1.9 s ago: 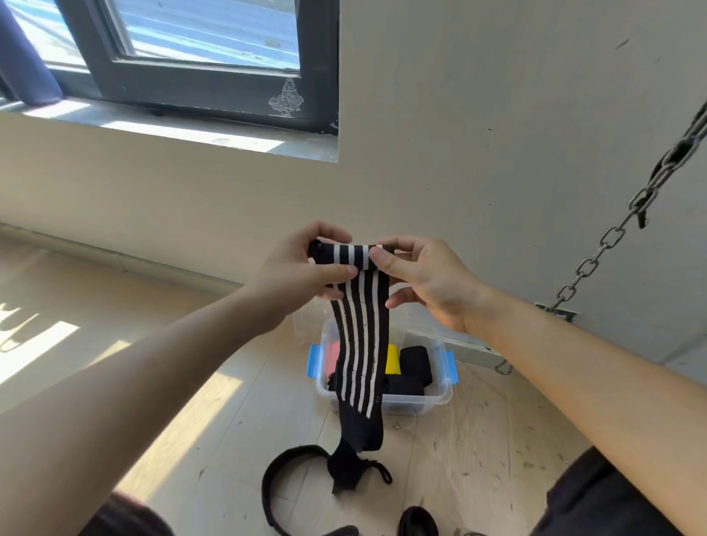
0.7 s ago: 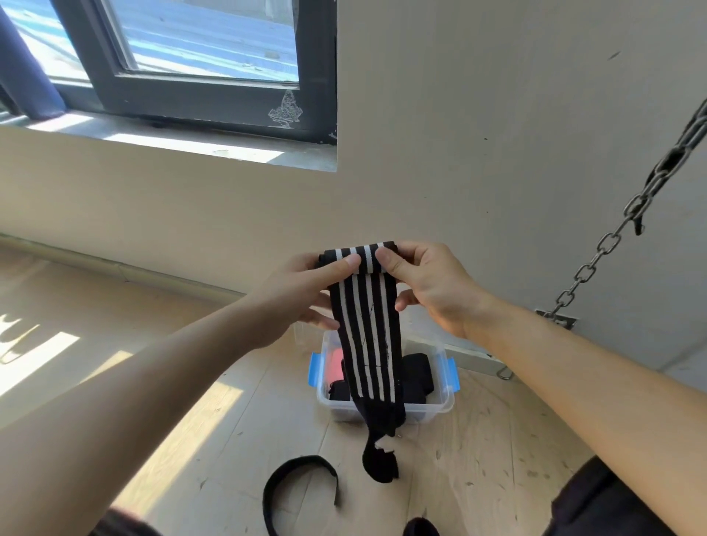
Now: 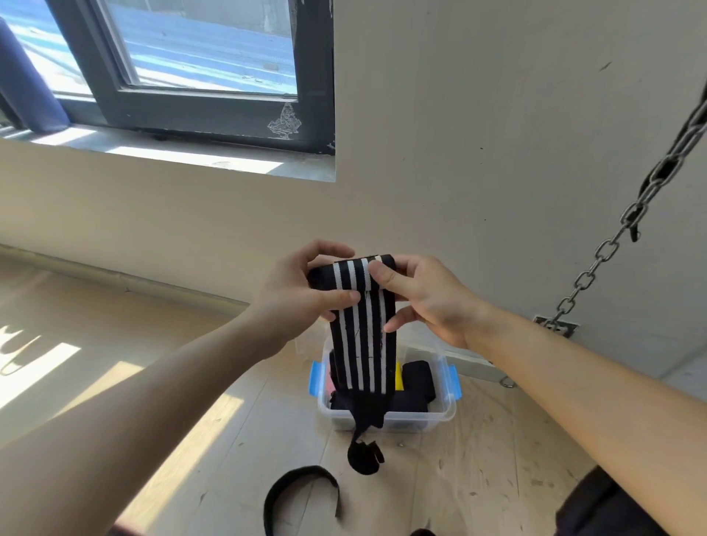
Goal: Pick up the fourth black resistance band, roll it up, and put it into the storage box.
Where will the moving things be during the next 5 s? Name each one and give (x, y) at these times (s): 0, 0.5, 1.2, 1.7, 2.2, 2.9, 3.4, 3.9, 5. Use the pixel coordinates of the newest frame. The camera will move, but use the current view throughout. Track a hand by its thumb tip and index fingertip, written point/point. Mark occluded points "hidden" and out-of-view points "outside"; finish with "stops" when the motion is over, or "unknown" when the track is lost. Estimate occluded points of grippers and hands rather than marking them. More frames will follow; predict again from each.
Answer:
black wrap band with white stripes: (362, 337) (362, 343) (364, 334) (353, 331) (363, 323) (358, 313) (329, 272) (312, 269) (356, 320)
left hand: (354, 299)/(352, 260) (352, 273)/(355, 278) (354, 294)/(358, 277) (355, 275)/(354, 274) (358, 284)/(349, 250) (350, 276)/(355, 259) (313, 227)/(321, 232) (266, 211)/(265, 209) (353, 277)/(358, 276)
right hand: (370, 262)/(357, 274) (372, 289)/(362, 261) (368, 272)/(360, 271) (368, 278)/(361, 259) (372, 270)/(363, 260) (375, 267)/(364, 256) (380, 301)/(375, 270) (381, 331)/(373, 311) (371, 272)/(361, 252)

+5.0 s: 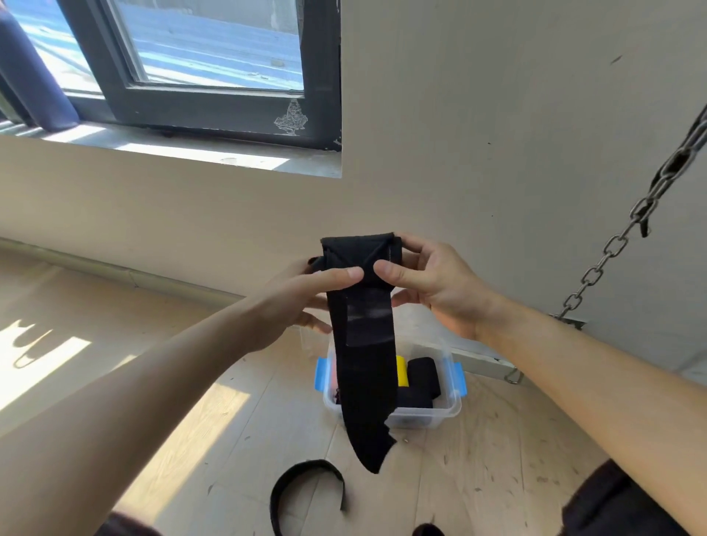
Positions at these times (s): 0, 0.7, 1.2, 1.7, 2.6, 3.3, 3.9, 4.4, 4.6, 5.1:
black wrap band with white stripes: (362, 315) (359, 305) (356, 306) (359, 303) (360, 302) (357, 294) (366, 290) (358, 295) (360, 285) (358, 299)
left hand: (360, 271)/(364, 271) (366, 284)/(358, 251) (360, 261)/(360, 264) (366, 281)/(355, 250) (359, 287)/(356, 253) (358, 264)/(365, 272) (361, 293)/(362, 256) (358, 282)/(357, 263) (358, 291)/(356, 258) (357, 282)/(356, 284)
right hand: (377, 267)/(367, 247) (380, 261)/(366, 259) (372, 295)/(367, 253) (380, 264)/(364, 261) (377, 254)/(356, 265) (376, 298)/(372, 246) (379, 265)/(366, 256) (375, 265)/(361, 264) (379, 264)/(358, 272) (380, 321)/(366, 268)

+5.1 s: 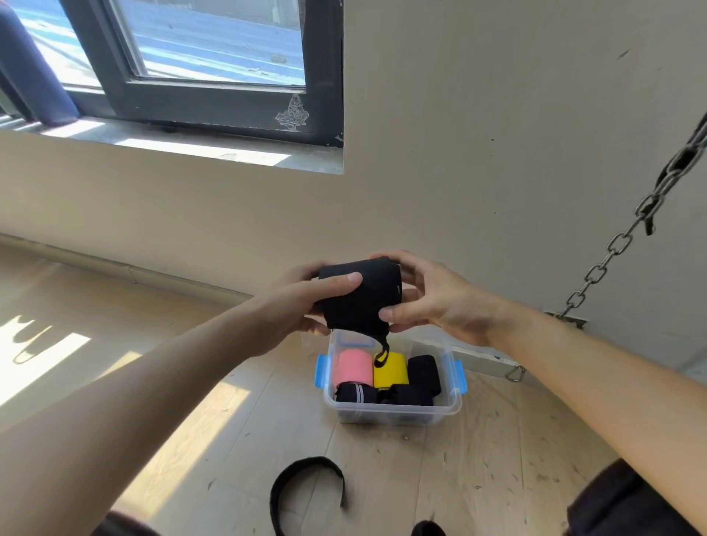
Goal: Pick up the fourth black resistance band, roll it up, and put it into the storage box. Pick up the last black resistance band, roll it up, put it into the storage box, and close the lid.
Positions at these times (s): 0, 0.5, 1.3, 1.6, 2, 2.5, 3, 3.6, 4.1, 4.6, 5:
black wrap band with white stripes: (360, 296) (382, 323) (372, 351) (371, 357) (374, 356) (373, 361) (378, 365) stops
black wrist strap with thumb loop: (275, 488) (275, 488) (275, 488) (275, 488) (275, 488) (275, 488) (286, 519) (345, 481) (367, 481) (400, 457) (334, 427)
black padded wrist strap with thumb loop: (428, 529) (428, 529) (428, 529) (428, 529) (428, 529) (428, 529) outside (427, 465) (438, 432) (441, 427) (412, 403)
left hand: (358, 279)/(358, 281) (379, 338)/(372, 289) (342, 402)/(342, 383) (344, 408)/(340, 402) (344, 411)/(341, 401) (338, 419)/(337, 404) (311, 463)/(308, 455) (360, 444)/(351, 441) (359, 359)/(342, 364) (380, 393)/(379, 353) (377, 371)/(349, 354)
right hand: (382, 318)/(368, 265) (397, 331)/(385, 309) (374, 356)/(389, 352) (377, 359)/(374, 339) (370, 366)/(386, 343) (381, 379)/(387, 357) outside/(408, 518) (426, 447)/(427, 433) (424, 352)/(413, 369) (417, 376)/(420, 378) (399, 352)/(390, 349)

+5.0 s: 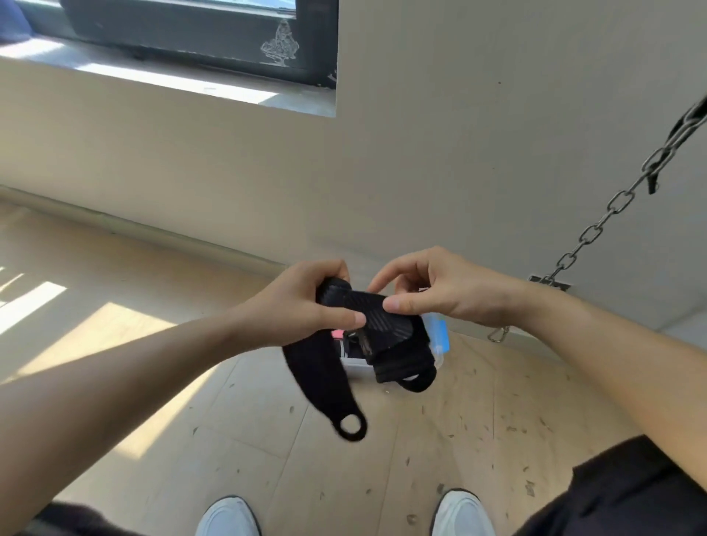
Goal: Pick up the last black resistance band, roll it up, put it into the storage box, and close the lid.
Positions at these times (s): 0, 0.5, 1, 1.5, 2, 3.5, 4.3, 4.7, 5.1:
black wrist strap with thumb loop: (314, 359) (261, 357) (286, 345) (295, 331) (279, 328) (270, 310) (289, 341) (286, 361) (299, 351)
black padded wrist strap with thumb loop: (398, 346) (363, 311) (370, 304) (346, 339) (424, 330) (417, 289) (330, 325) (331, 334) (327, 334)
left hand: (362, 321)/(334, 304) (353, 309)/(359, 285) (360, 281)/(354, 283) (339, 268)/(333, 274) (329, 260)/(330, 258) (313, 280)/(315, 290) (327, 291)/(348, 293) (329, 293)/(350, 296) (339, 302)/(352, 294)
right hand: (385, 303)/(377, 300) (384, 293)/(382, 289) (381, 280)/(380, 283) (395, 287)/(385, 264) (400, 252)/(383, 251) (429, 223)/(427, 237) (375, 276)/(368, 280) (365, 292)/(358, 289) (361, 311)/(349, 289)

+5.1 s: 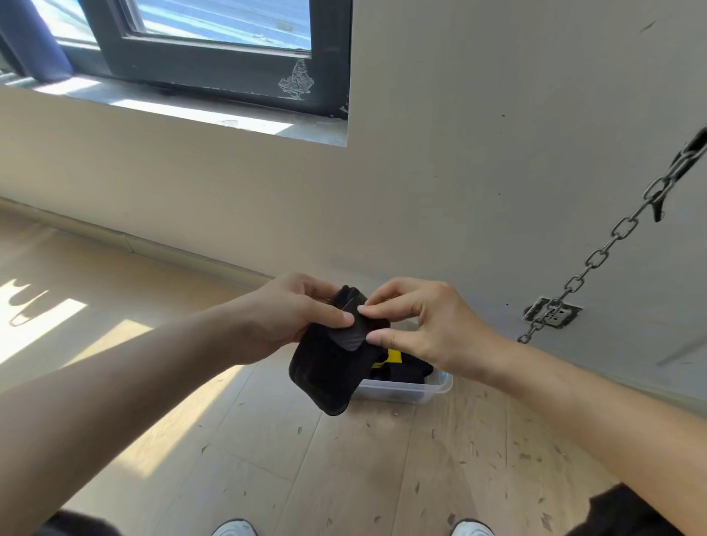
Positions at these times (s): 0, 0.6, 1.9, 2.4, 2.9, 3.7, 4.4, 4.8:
black wrist strap with thumb loop: (312, 374) (317, 372) (366, 434) (379, 419) (381, 425) (343, 426) (372, 446) (343, 439)
black padded wrist strap with thumb loop: (337, 356) (345, 348) (345, 377) (379, 341) (375, 342) (364, 345) (382, 356) (370, 353)
left hand: (349, 324)/(362, 317) (367, 330)/(377, 302) (365, 323)/(368, 332) (348, 319)/(351, 317) (350, 278)/(358, 276) (352, 276)/(358, 264) (360, 276)/(372, 263) (357, 279)/(365, 275)
right hand: (370, 333)/(359, 312) (383, 320)/(377, 292) (384, 346)/(372, 330) (398, 274)/(396, 279) (381, 306)/(381, 271) (386, 275)/(371, 259) (390, 283)/(384, 272) (387, 282)/(377, 274)

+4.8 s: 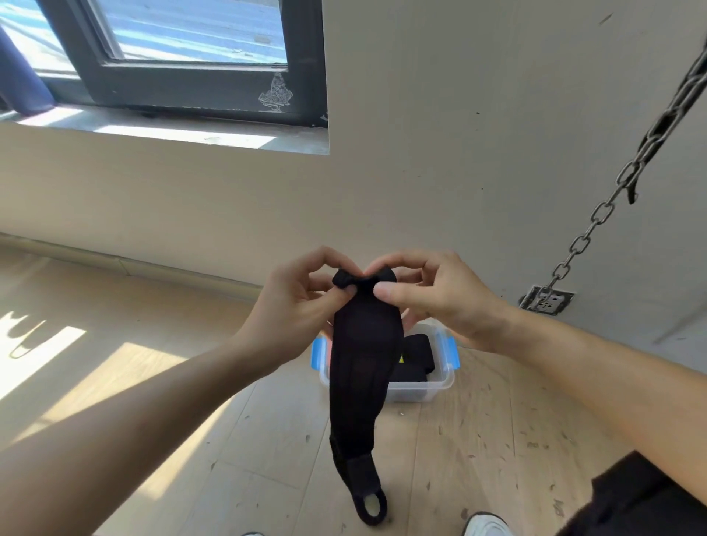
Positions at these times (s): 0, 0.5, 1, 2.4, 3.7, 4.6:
black wrist strap with thumb loop: (345, 442) (367, 435) (335, 437) (421, 415) (340, 389) (357, 379)
black padded wrist strap with thumb loop: (365, 356) (377, 353) (363, 355) (373, 337) (367, 336) (367, 321)
left hand: (347, 284)/(354, 279) (359, 284)/(361, 262) (350, 286)/(358, 281) (366, 293)/(370, 281) (365, 275)/(375, 280) (358, 277)/(378, 281)
right hand: (376, 285)/(365, 278) (382, 291)/(378, 277) (381, 269)/(361, 286) (380, 290)/(369, 274) (378, 295)/(367, 263) (382, 289)/(368, 255)

